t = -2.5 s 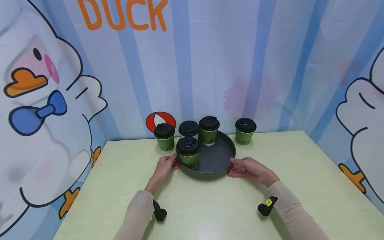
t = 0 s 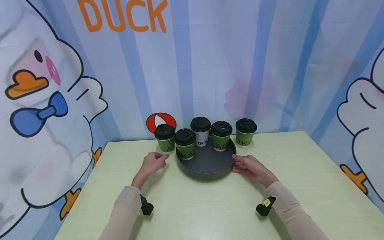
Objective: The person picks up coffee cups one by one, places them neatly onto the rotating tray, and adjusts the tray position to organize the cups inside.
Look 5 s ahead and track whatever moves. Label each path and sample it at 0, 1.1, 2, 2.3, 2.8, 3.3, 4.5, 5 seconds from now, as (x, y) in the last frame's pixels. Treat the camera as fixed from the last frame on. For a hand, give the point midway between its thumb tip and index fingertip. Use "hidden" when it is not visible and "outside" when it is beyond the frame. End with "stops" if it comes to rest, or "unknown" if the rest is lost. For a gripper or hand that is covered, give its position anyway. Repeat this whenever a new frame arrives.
green cup with black lid: (166, 138) (166, 139) (165, 140) (163, 139) (162, 141) (164, 143) (185, 147) (193, 150)
left hand: (168, 152) (168, 129) (167, 131) (166, 131) (165, 133) (168, 136) (185, 139) (193, 142)

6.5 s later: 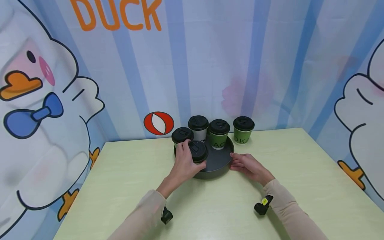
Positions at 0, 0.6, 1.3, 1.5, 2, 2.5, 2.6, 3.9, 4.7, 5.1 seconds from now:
green cup with black lid: (197, 155) (197, 155) (197, 155) (196, 155) (196, 155) (196, 155) (196, 155) (191, 154) (189, 153) (188, 153)
left hand: (197, 148) (197, 148) (197, 148) (196, 148) (171, 139) (173, 150) (174, 151) stops

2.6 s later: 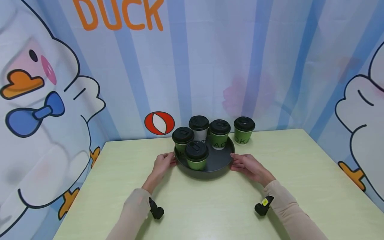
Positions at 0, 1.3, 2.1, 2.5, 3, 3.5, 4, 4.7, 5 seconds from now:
green cup with black lid: (197, 155) (192, 154) stops
right hand: (228, 154) (227, 155) (228, 154) (230, 153) (244, 138) (243, 124) (238, 122) stops

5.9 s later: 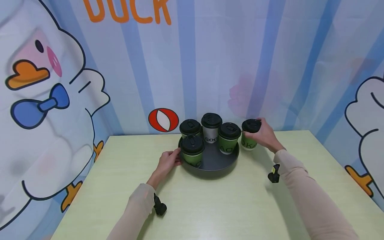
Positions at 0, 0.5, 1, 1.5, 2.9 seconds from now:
green cup with black lid: (251, 134) (256, 136) (247, 139) (232, 143) (217, 153)
right hand: (245, 125) (249, 127) (241, 130) (226, 134) (212, 145)

